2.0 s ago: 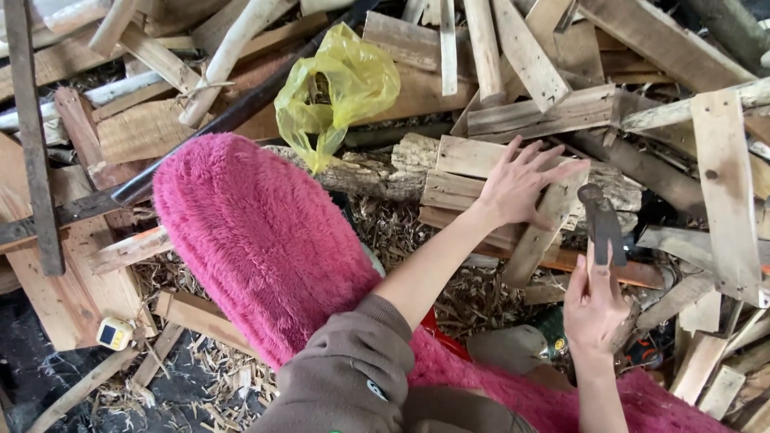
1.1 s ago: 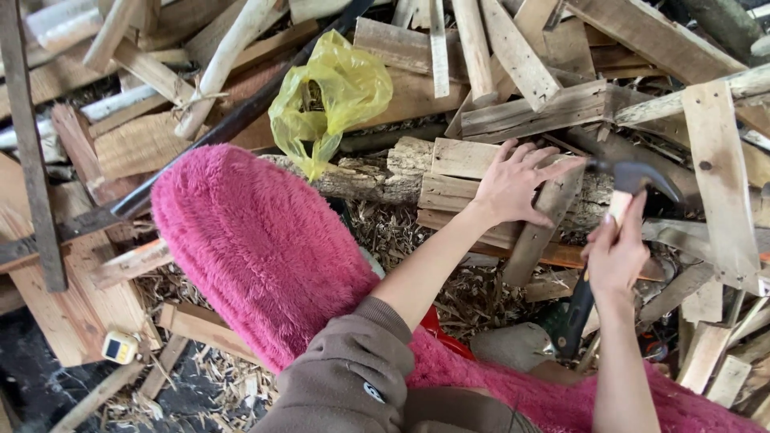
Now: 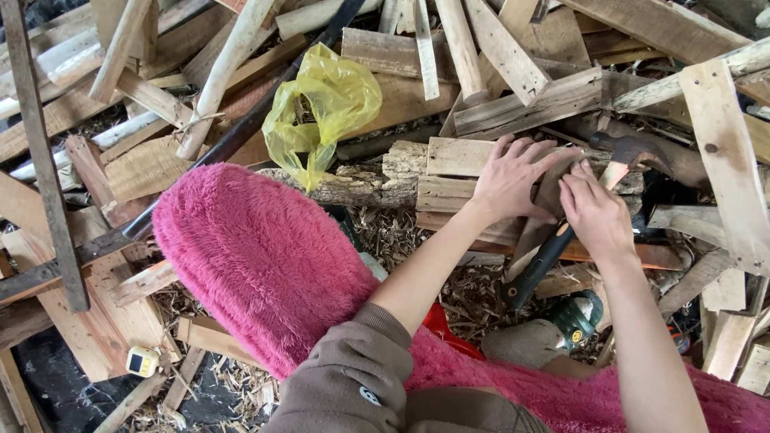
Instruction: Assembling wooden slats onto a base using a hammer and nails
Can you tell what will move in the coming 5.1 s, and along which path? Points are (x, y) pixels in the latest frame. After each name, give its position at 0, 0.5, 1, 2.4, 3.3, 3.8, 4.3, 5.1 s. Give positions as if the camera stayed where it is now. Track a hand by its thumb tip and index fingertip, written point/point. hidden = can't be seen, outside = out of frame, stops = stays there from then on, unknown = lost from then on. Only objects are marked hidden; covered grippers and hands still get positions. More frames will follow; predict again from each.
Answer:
claw hammer with black grip: (580, 216) (580, 216) (580, 216) (592, 229) (590, 273) (578, 271) stops
wooden slat with ragged end: (474, 196) (474, 196) (474, 196) (474, 196) (484, 201) (483, 206) (489, 206) (493, 205)
left hand: (547, 223)/(573, 145) (554, 221)/(566, 136) (557, 198)/(561, 135) (552, 212)/(567, 147) (553, 194)/(566, 146) (535, 198)/(545, 139) (514, 191)/(523, 146) (477, 223)/(525, 144)
right hand: (569, 180)/(571, 178) (572, 178)/(572, 173) (568, 179)/(568, 176) (587, 217)/(604, 201) (592, 262)/(587, 268) (505, 233)/(566, 215) (518, 239)/(583, 221) (522, 244)/(589, 209)

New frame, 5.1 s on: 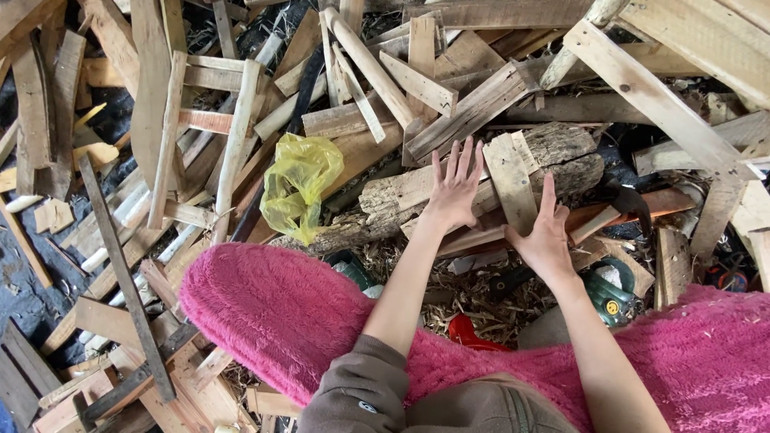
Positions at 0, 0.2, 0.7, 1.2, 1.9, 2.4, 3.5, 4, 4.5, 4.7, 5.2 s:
claw hammer with black grip: (573, 237) (573, 237) (573, 237) (573, 237) (573, 237) (588, 236) (576, 204) (571, 218) (591, 195) (596, 193) (582, 183)
wooden slat with square ends: (513, 186) (510, 188) (514, 187) (519, 186) (525, 197) (536, 197) (526, 193) (526, 193) (526, 193) (526, 193) (534, 188)
left hand: (470, 224)/(477, 141) (469, 221)/(472, 144) (474, 216)/(474, 144) (492, 210)/(493, 146) (497, 209)/(500, 147) (505, 209)/(504, 145) (504, 206)/(491, 139) (507, 205)/(494, 140) (503, 207)/(494, 139) (498, 204)/(496, 141) (498, 203)/(501, 146)
right hand: (503, 227)/(550, 174) (504, 226)/(544, 173) (508, 226)/(546, 173) (510, 219)/(522, 172) (537, 200)/(563, 166) (586, 233)/(589, 228) (567, 206)/(555, 173) (566, 212)/(542, 183) (579, 192)/(589, 149) (584, 180)/(594, 157) (510, 163)/(518, 170)

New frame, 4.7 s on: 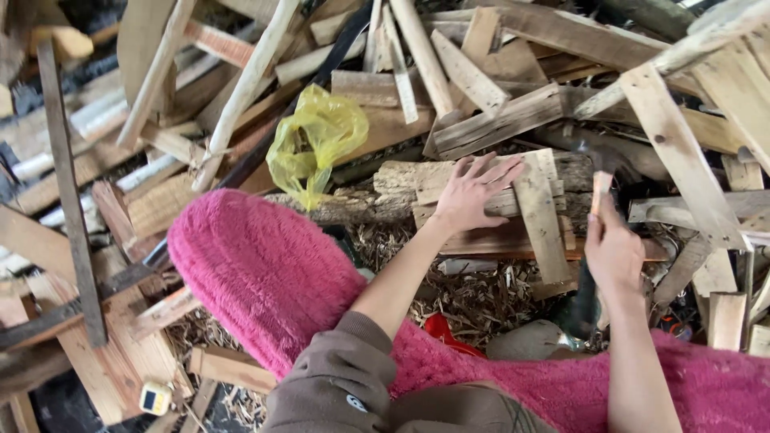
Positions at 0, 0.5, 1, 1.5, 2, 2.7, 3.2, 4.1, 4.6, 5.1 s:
wooden slat with square ends: (540, 218) (549, 216) (542, 219) (539, 219) (533, 221) (501, 226) (573, 256) (582, 289) (582, 298) (584, 290)
wooden slat with ragged end: (491, 206) (491, 206) (491, 206) (491, 206) (491, 206) (530, 207) (668, 253) (664, 219) (657, 215) (656, 212)
left hand: (504, 223)/(524, 163) (504, 222)/(525, 169) (504, 220)/(524, 164) (502, 220)/(522, 163) (501, 222)/(522, 163) (514, 163)/(522, 149) (596, 201)/(619, 163) (632, 186)/(604, 221) (636, 186)/(612, 229) (629, 182)/(602, 225)
right hand: (592, 220)/(604, 201) (527, 187)/(529, 196) (528, 183)/(526, 194) (527, 174)/(528, 185) (532, 183)/(531, 189) (560, 193)/(556, 197) (740, 230)/(715, 225) (756, 202)/(714, 168) (726, 190)/(695, 228) (728, 192)/(702, 214)

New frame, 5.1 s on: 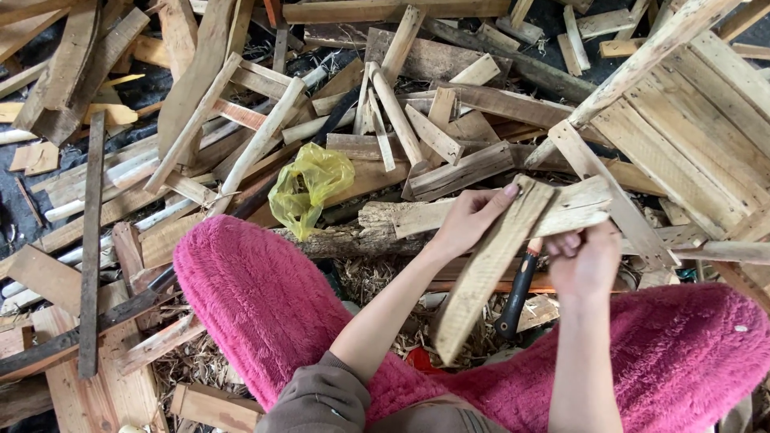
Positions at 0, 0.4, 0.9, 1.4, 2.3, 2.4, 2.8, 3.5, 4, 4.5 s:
wooden slat with square ends: (493, 267) (491, 268) (504, 273) (505, 286) (498, 286) (501, 281) (499, 276) (509, 277) (501, 269) (510, 268)
wooden slat with ragged end: (544, 216) (543, 220) (557, 222) (562, 228) (558, 224) (559, 224) (546, 233) (552, 226) (541, 232) (550, 235)
left hand: (518, 191)/(508, 226) (518, 195)/(509, 225) (526, 199)/(524, 229) (528, 202)/(530, 236) (525, 197)/(526, 238) (524, 197)/(524, 235) (521, 207)/(523, 227) (526, 198)/(531, 219) (519, 207)/(525, 216) (527, 213)/(530, 218)
right hand: (595, 208)/(578, 221) (588, 213)/(574, 231) (618, 215)/(592, 222) (617, 220)/(607, 243) (605, 226)/(590, 250) (612, 218)/(592, 237) (669, 214)/(650, 213) (618, 215)/(583, 214) (617, 221)/(586, 228) (638, 221)/(607, 220)

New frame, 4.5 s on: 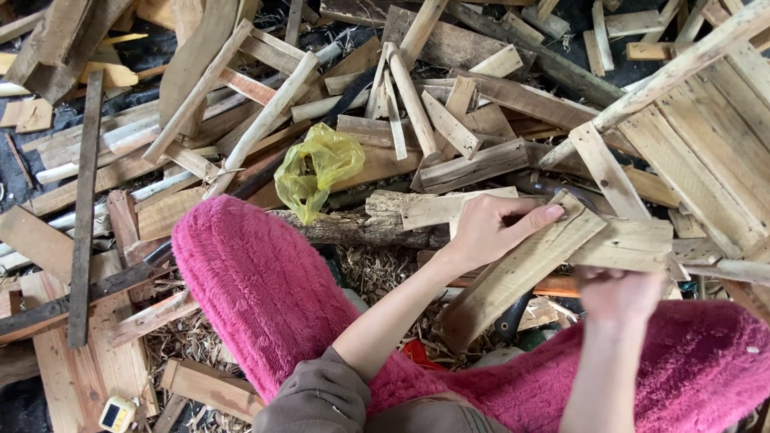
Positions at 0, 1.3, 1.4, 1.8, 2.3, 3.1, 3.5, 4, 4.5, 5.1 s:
wooden slat with square ends: (523, 269) (511, 271) (515, 275) (530, 250) (489, 251) (438, 241) (450, 271) (469, 236) (493, 247) (511, 232)
wooden slat with ragged end: (570, 239) (561, 237) (565, 235) (573, 232) (513, 229) (463, 211) (476, 231) (450, 229) (481, 222) (476, 212)
left hand: (552, 215)/(549, 221) (540, 208)/(543, 220) (543, 211)/(545, 222) (578, 281)/(586, 178) (535, 202)/(551, 194) (431, 137)/(457, 150) (440, 141)/(473, 148) (428, 138)/(450, 147) (476, 149)/(488, 131) (483, 176)/(504, 187)
right hand: (657, 231)/(627, 228) (615, 237)/(604, 222) (622, 235)/(607, 228) (602, 222)/(590, 217) (533, 212)/(526, 248) (540, 204)/(527, 226) (502, 222)/(499, 245) (475, 206)/(469, 232) (513, 211)/(494, 223) (540, 196)/(527, 212)

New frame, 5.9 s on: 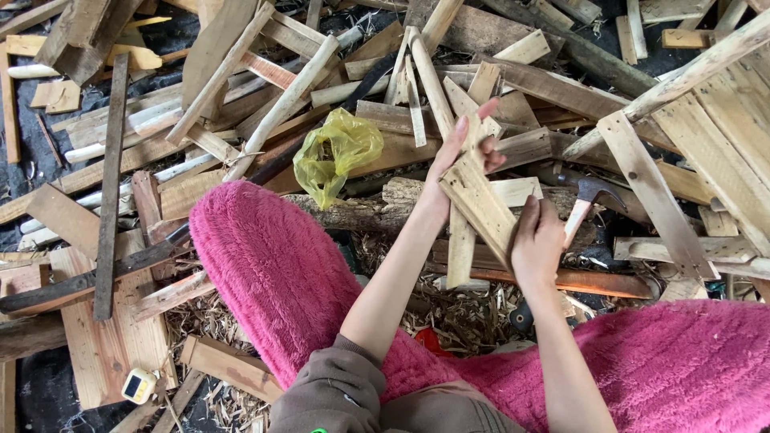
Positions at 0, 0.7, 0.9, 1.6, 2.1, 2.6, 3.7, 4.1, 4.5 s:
wooden slat with square ends: (487, 216) (515, 198) (569, 191) (532, 201) (518, 204) (515, 205) (536, 220) (532, 229) (553, 225)
wooden slat with ragged end: (464, 210) (481, 206) (565, 161) (503, 178) (499, 164) (505, 160) (522, 176) (499, 150) (336, 60)
left hand: (459, 117)/(491, 102) (460, 117)/(484, 100) (527, 220)/(523, 151) (478, 231)/(486, 214) (470, 218)/(468, 211) (443, 183)/(451, 168) (465, 217)/(473, 215) (429, 166)/(440, 154) (333, 125)/(309, 109)
right hand: (537, 198)/(519, 217) (552, 205)/(531, 212) (587, 202)/(567, 207) (568, 196)/(551, 209) (558, 204)/(541, 211) (568, 209)/(561, 220) (596, 211)/(575, 222) (565, 215)/(541, 228) (544, 213)/(538, 224)

